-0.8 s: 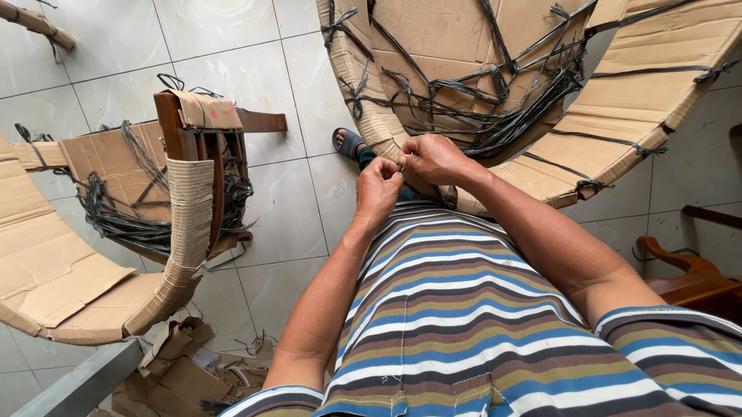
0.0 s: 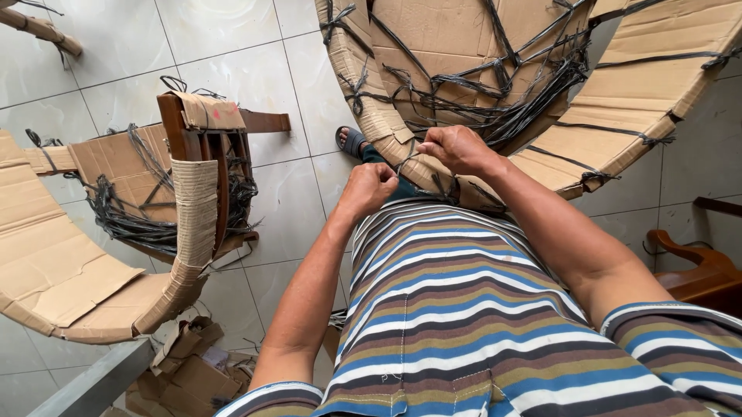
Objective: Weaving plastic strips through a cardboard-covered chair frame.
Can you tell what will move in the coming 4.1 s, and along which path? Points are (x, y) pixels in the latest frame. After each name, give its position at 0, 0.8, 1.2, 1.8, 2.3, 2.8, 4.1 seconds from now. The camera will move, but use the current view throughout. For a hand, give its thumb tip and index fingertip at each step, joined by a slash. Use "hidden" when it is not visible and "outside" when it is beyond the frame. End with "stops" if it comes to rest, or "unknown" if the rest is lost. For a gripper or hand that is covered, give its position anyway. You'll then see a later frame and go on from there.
black plastic tie strip: (406, 160) (399, 157) (403, 148) (392, 142) (397, 138) (392, 140) (405, 158)
left hand: (392, 181)/(396, 180) (412, 158)/(411, 155) (411, 158)/(410, 158) (402, 148)/(403, 151) (402, 150)/(395, 139) (400, 164)/(391, 137) (404, 162)/(400, 161)
right hand: (418, 149)/(425, 152) (406, 153)/(410, 159) (407, 150)/(403, 150) (406, 153)/(405, 152) (405, 152)/(405, 147) (405, 155)/(400, 153) (404, 156)/(406, 161)

